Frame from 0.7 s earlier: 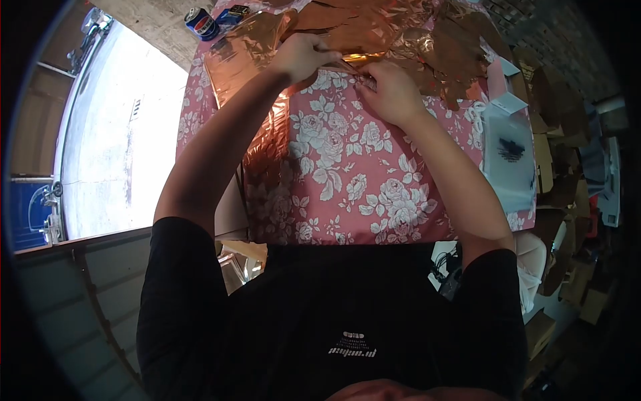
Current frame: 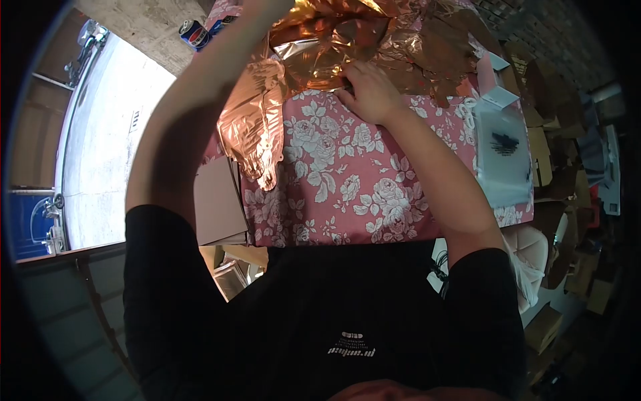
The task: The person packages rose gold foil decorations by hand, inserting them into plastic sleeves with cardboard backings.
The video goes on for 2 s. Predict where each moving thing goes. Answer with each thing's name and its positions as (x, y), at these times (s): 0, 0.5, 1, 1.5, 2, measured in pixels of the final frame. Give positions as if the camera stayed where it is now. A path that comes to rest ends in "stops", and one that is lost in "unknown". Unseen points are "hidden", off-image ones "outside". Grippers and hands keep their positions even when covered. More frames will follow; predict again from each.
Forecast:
rose gold foil letter A balloon: (325, 14) outside outside (287, 156) (350, 162)

